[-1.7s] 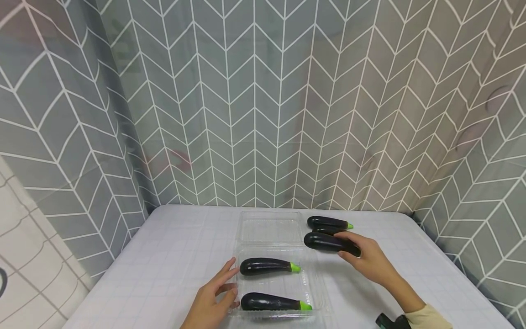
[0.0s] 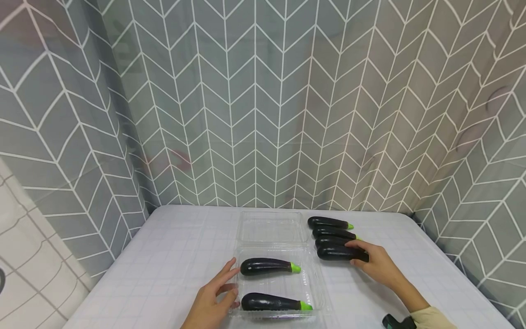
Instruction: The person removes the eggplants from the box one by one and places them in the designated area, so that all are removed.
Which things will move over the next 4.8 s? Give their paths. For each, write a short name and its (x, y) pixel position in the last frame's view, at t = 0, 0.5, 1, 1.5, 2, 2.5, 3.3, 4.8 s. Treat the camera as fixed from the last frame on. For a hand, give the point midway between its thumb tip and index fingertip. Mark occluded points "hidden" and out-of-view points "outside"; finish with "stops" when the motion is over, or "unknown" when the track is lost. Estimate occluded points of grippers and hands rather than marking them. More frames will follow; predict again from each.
right hand: (348, 257) (348, 260) (349, 260) (350, 260) (347, 259) (347, 258) (347, 259) (320, 245)

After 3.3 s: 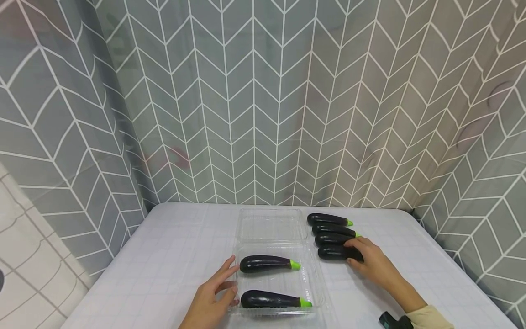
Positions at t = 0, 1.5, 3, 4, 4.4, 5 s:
right hand: (347, 256) (320, 243) (267, 269) (264, 271) (265, 266) (267, 265)

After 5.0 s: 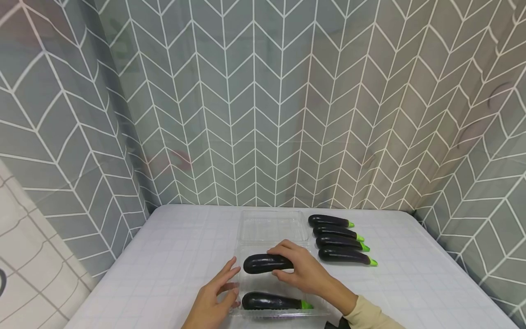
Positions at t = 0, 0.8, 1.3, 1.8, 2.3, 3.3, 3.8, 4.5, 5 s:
dark purple eggplant: (272, 263) (283, 257) (290, 253) (298, 252) (307, 251) (325, 250) (331, 251) (339, 255) (344, 257)
right hand: (268, 266) (278, 260) (285, 257) (295, 257) (304, 255) (321, 252) (328, 253) (336, 257) (341, 259)

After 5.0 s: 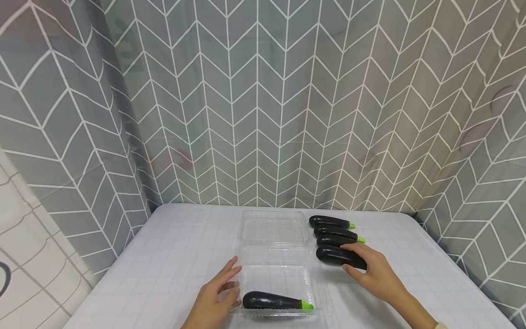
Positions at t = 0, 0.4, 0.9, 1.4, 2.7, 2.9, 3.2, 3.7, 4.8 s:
dark purple eggplant: (344, 258) (347, 258) (348, 261) (351, 266) (352, 269) stops
right hand: (341, 260) (345, 261) (348, 266) (348, 268) (350, 273) (350, 273) (350, 273) (350, 269) (344, 259)

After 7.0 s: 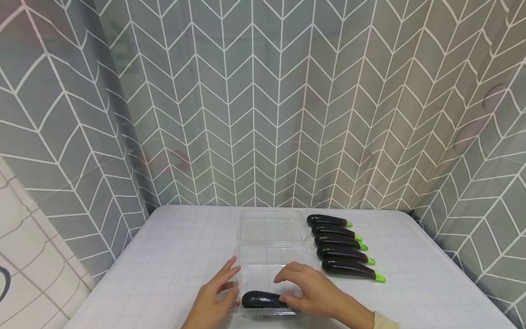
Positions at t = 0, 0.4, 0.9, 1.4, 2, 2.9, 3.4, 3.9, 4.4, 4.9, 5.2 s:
dark purple eggplant: (274, 301) (274, 301) (274, 300) (277, 290) (277, 281) (276, 281) (277, 274) (279, 268) (279, 268) (281, 265) (283, 264)
right hand: (277, 294) (273, 298) (270, 305) (271, 297) (271, 280) (271, 286) (274, 278) (277, 268) (276, 270) (278, 270) (280, 269)

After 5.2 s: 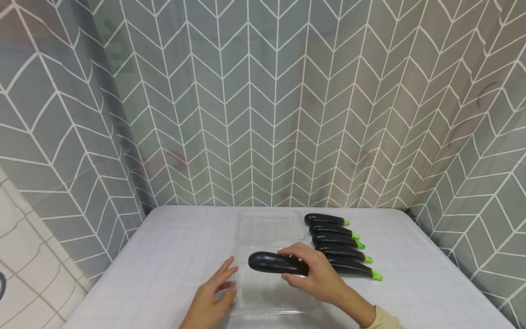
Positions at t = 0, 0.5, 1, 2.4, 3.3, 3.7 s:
dark purple eggplant: (281, 264) (290, 261) (305, 257) (337, 258) (347, 266) (351, 268)
right hand: (278, 269) (287, 266) (302, 261) (336, 260) (347, 270) (349, 272)

